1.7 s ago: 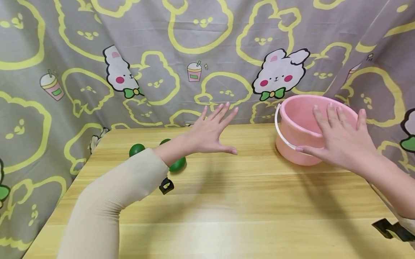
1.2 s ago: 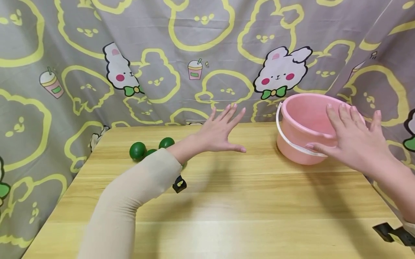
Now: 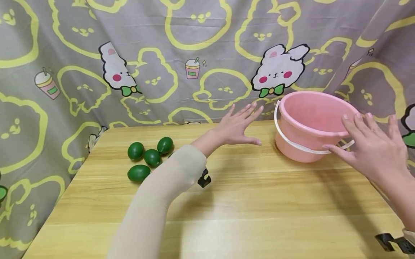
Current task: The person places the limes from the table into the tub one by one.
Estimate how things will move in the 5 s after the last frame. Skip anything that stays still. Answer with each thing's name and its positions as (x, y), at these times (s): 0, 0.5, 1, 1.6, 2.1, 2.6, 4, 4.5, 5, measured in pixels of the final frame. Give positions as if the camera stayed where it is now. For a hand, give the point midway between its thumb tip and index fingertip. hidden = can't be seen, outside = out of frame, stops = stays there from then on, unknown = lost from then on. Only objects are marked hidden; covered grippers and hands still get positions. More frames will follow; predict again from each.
pink plastic tub with white handle: (314, 127) (314, 127) (314, 127) (314, 127) (314, 127) (317, 126) (310, 130) (308, 132) (306, 133)
left hand: (264, 124) (272, 121) (275, 115) (288, 119) (295, 124) (294, 124) (288, 130) (287, 133) (286, 135)
right hand: (338, 132) (346, 133) (349, 133) (346, 136) (343, 134) (346, 137) (347, 142) (345, 143) (345, 145)

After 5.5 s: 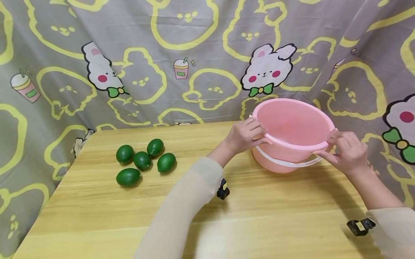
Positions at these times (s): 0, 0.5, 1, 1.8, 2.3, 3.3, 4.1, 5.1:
pink plastic tub with white handle: (290, 135) (286, 137) (281, 137) (272, 139) (269, 140) (267, 139) (260, 141) (242, 145)
left hand: (270, 138) (265, 139) (260, 140) (249, 143) (245, 144) (239, 140) (231, 145) (216, 154)
right hand: (329, 148) (324, 149) (317, 150) (306, 152) (302, 151) (305, 148) (297, 150) (280, 154)

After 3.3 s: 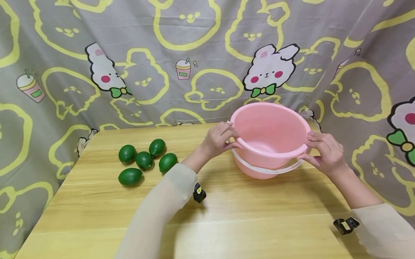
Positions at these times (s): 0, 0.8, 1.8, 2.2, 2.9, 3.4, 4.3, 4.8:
pink plastic tub with white handle: (269, 140) (261, 142) (244, 146) (240, 148) (237, 152) (232, 154) (227, 156) (224, 156)
left hand: (241, 141) (232, 145) (217, 155) (213, 158) (209, 163) (204, 166) (198, 170) (195, 171)
right hand: (307, 149) (299, 151) (282, 155) (278, 157) (275, 162) (270, 165) (265, 167) (262, 166)

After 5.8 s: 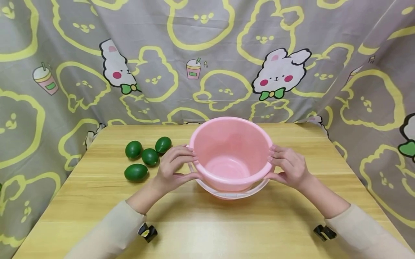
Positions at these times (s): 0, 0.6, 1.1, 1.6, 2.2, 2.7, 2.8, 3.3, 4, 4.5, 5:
left hand: (199, 168) (189, 162) (182, 160) (179, 154) (173, 150) (172, 151) (173, 151) (175, 151) (176, 150) (176, 154) (178, 155)

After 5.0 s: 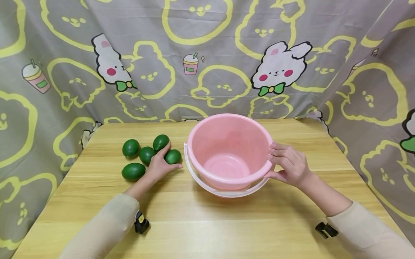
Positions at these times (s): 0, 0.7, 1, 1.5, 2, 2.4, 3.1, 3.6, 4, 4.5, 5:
green lime: (172, 158) (172, 157) (172, 157) (171, 157) (168, 155) (165, 156) (160, 156) (158, 153) (157, 146) (158, 140) (163, 134)
left hand: (176, 154) (177, 156) (177, 156) (175, 154) (173, 152) (171, 153) (167, 153) (165, 150) (165, 144) (166, 138) (171, 132)

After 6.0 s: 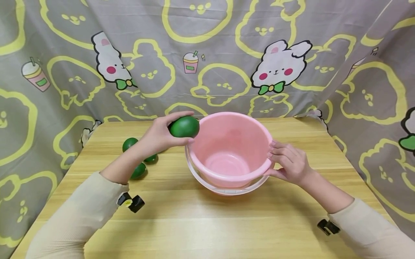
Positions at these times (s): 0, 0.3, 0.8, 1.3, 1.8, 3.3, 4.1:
green lime: (184, 127) (191, 128) (204, 131) (213, 135) (235, 155) stops
left hand: (194, 127) (200, 127) (214, 131) (223, 135) (221, 131) (189, 122) (172, 133)

